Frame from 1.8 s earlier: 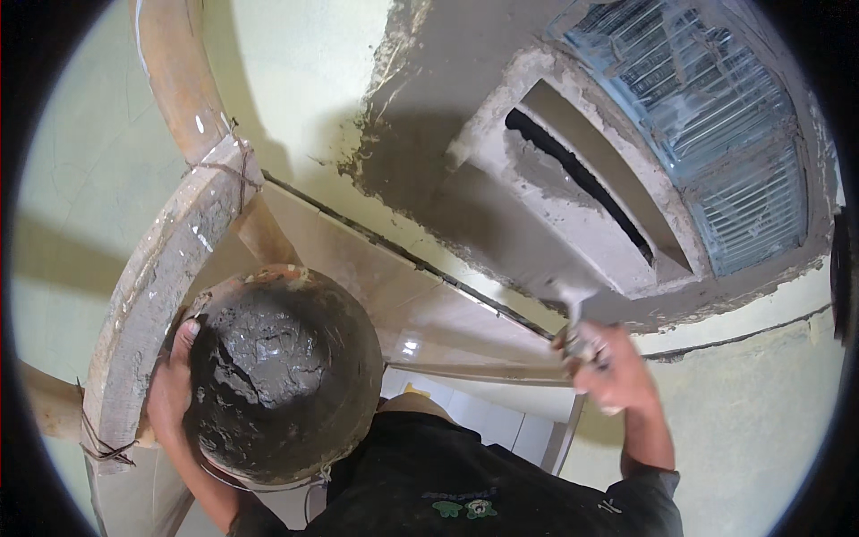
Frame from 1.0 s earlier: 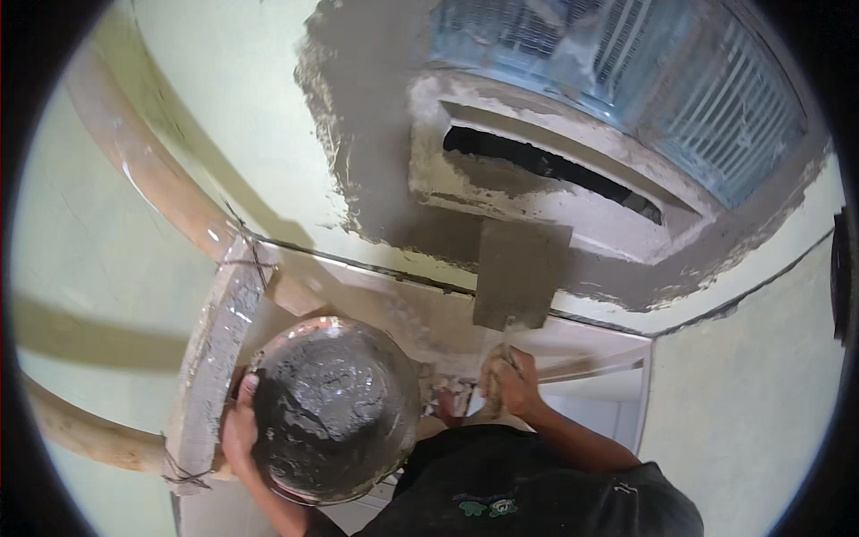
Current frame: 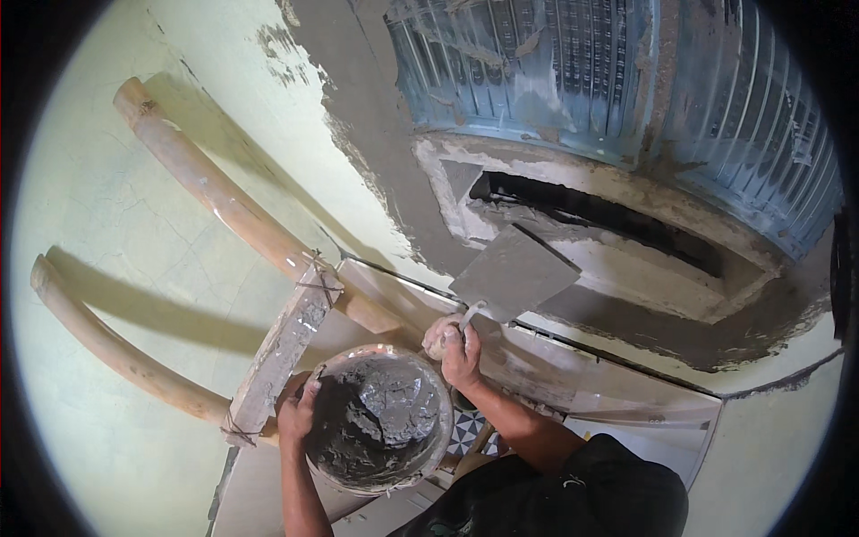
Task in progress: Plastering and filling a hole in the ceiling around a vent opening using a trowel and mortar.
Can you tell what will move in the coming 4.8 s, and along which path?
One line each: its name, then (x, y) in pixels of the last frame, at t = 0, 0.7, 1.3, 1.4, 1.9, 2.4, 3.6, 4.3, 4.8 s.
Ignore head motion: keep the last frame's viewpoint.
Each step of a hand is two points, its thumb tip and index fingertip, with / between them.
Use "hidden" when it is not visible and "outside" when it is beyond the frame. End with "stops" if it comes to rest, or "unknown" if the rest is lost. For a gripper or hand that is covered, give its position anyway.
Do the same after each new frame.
metal trowel with wooden handle: (507, 279) (497, 269) (515, 294) (523, 285) (516, 279) (522, 303) (603, 308) (574, 327) (533, 287)
left hand: (316, 382)/(311, 375) (317, 381)/(310, 372) (317, 380)/(310, 372) (316, 382)/(309, 374) (316, 382)/(307, 372) (317, 381)/(309, 372) (317, 382)/(313, 376) (316, 381)/(311, 373) (307, 400)/(299, 387)
right hand: (449, 326)/(439, 333) (445, 317)/(438, 326) (480, 349)/(477, 357) (481, 347)/(480, 354) (485, 342)/(482, 353) (489, 362)/(491, 374) (599, 413)/(597, 428) (513, 402)/(505, 409) (472, 351)/(464, 352)

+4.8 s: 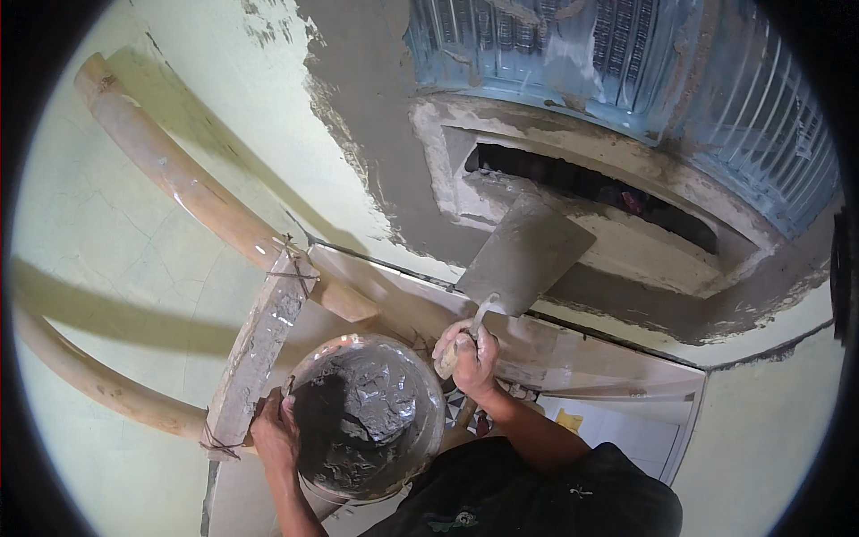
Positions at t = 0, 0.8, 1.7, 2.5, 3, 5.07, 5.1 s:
metal trowel with wooden handle: (519, 266) (485, 258) (508, 253) (441, 337) (511, 384) (495, 385) (499, 386)
right hand: (460, 335)/(450, 336) (441, 328)/(438, 335) (449, 324)/(443, 328) (498, 389)/(500, 397) (572, 403)/(587, 407) (526, 411)/(523, 388) (528, 412)/(524, 389)

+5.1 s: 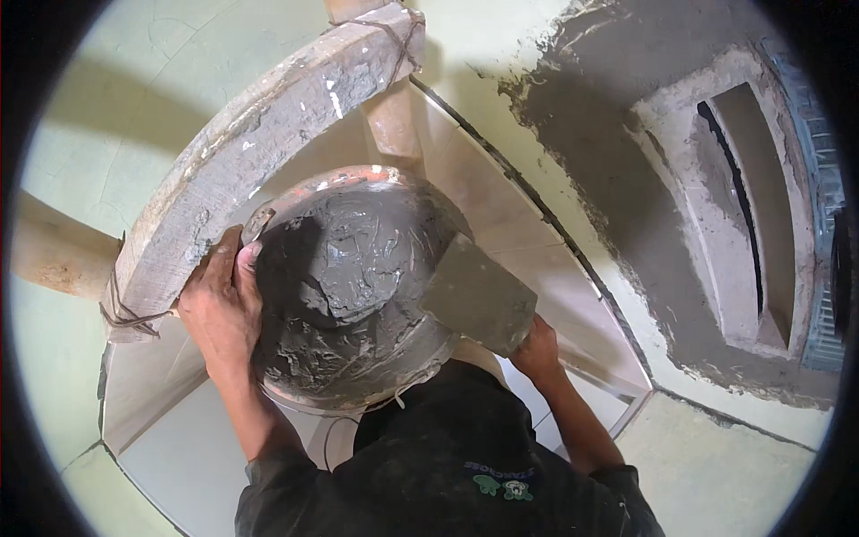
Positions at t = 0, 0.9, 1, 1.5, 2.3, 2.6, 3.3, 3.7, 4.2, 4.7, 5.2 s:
metal trowel with wooden handle: (483, 298) (506, 326) (515, 327) (515, 291) (725, 321) (743, 319) (741, 300) (728, 303) (741, 323) (723, 277) (729, 292)
right hand: (501, 339)/(508, 314) (509, 352)/(519, 335) (519, 358)/(527, 346) (556, 381)/(543, 388) (658, 413)/(657, 399) (679, 405)/(682, 394) (676, 389)/(695, 355) (661, 383)/(678, 353) (671, 396)/(688, 369) (657, 357)/(674, 327) (659, 371)/(677, 345)

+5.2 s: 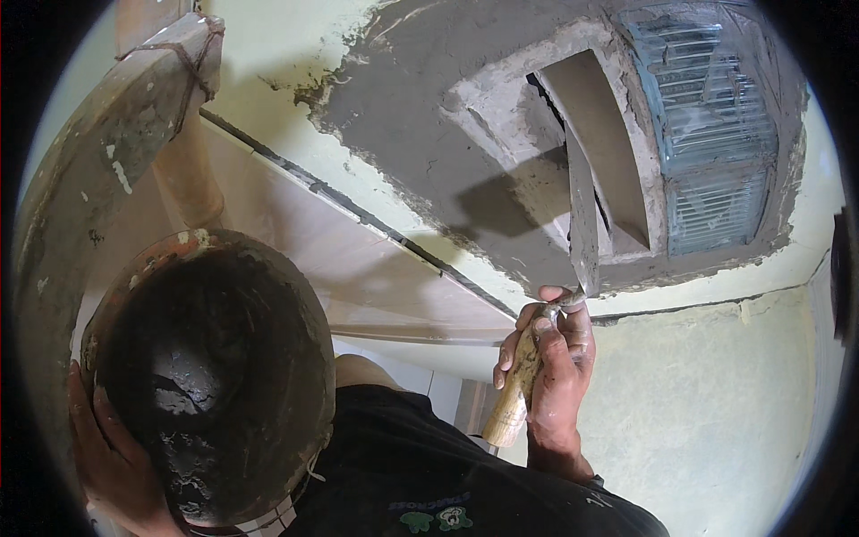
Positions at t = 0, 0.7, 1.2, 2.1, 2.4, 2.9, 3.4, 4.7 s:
metal trowel with wooden handle: (582, 231) (605, 267) (601, 278) (560, 215) (560, 216) (560, 216) (514, 230) (221, 391)
round bucket of mortar: (209, 379) (210, 374) (210, 378) (208, 383) (210, 382) (209, 383) (208, 394) (205, 397)
left hand: (90, 394)/(70, 366) (87, 384)/(66, 353) (89, 390)/(67, 358) (93, 390)/(73, 360) (94, 390)/(75, 359) (94, 390)/(73, 360) (99, 396)/(79, 376) (108, 369)/(85, 350)
right hand: (543, 322)/(547, 292) (556, 336)/(561, 311) (548, 341)/(551, 321) (519, 331)/(518, 296) (519, 331)/(520, 295) (517, 328)/(521, 297) (457, 338)/(470, 327) (305, 342)/(296, 334)

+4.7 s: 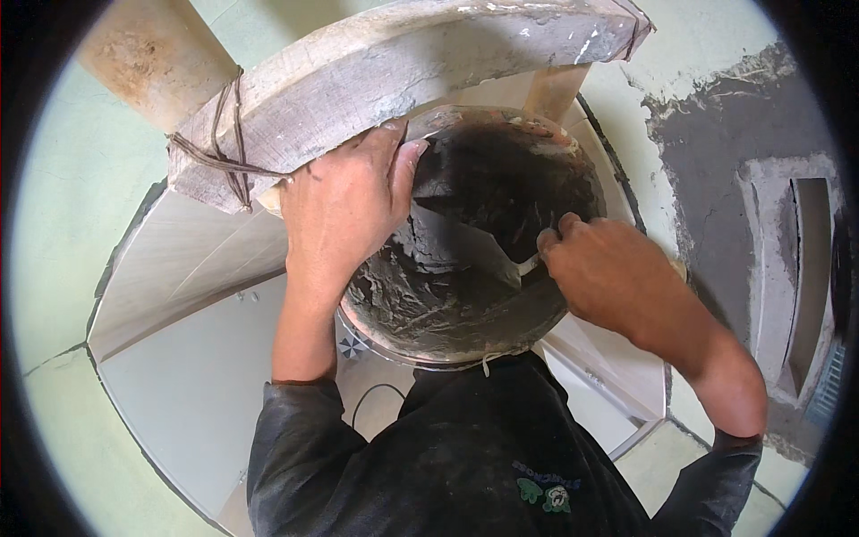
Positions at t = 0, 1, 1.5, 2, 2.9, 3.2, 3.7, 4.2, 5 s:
metal trowel with wooden handle: (472, 248) (723, 274) (738, 258) (736, 249) (753, 273) (755, 269) (755, 325) (786, 310) (777, 301)
left hand: (409, 150)/(394, 124) (383, 151)/(376, 121) (377, 153)/(370, 122) (377, 151)/(370, 123) (382, 154)/(374, 122) (380, 153)/(372, 120) (375, 158)/(375, 129) (377, 155)/(371, 128) (379, 153)/(363, 135)
right hand: (573, 264)/(570, 255) (683, 377)/(699, 369) (703, 356)/(720, 351) (705, 346)/(721, 343) (731, 380)/(749, 366) (734, 374)/(751, 360) (725, 431)/(733, 419) (788, 415)/(788, 393) (787, 404)/(790, 384)

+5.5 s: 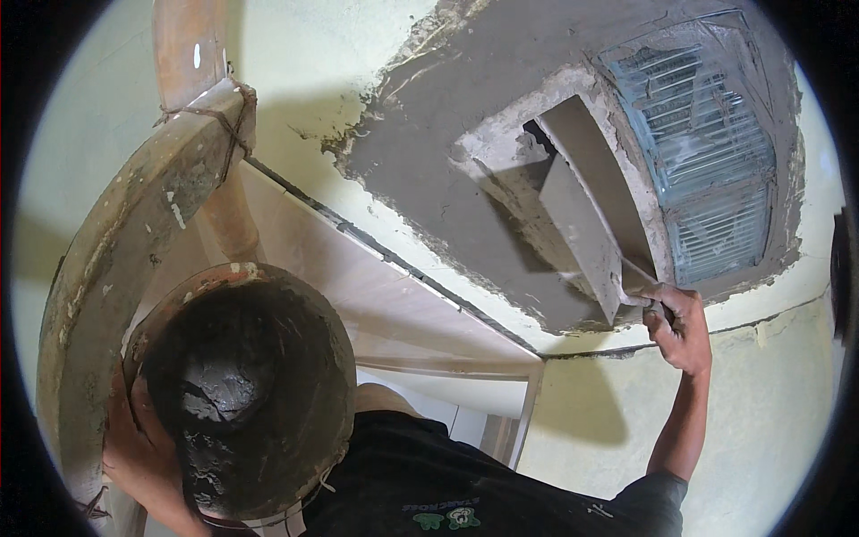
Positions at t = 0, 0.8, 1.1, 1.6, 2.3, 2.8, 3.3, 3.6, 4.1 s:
metal trowel with wooden handle: (588, 242) (572, 233) (557, 228) (507, 246) (469, 209) (471, 213) (502, 240) (481, 226) (464, 213)
right hand: (655, 319)/(645, 300) (642, 313)/(630, 299) (641, 307)/(630, 285) (592, 348)/(593, 320) (476, 302)/(494, 293) (475, 305)/(493, 295) (483, 315)/(496, 313) (469, 308)/(485, 301) (462, 297)/(475, 293)

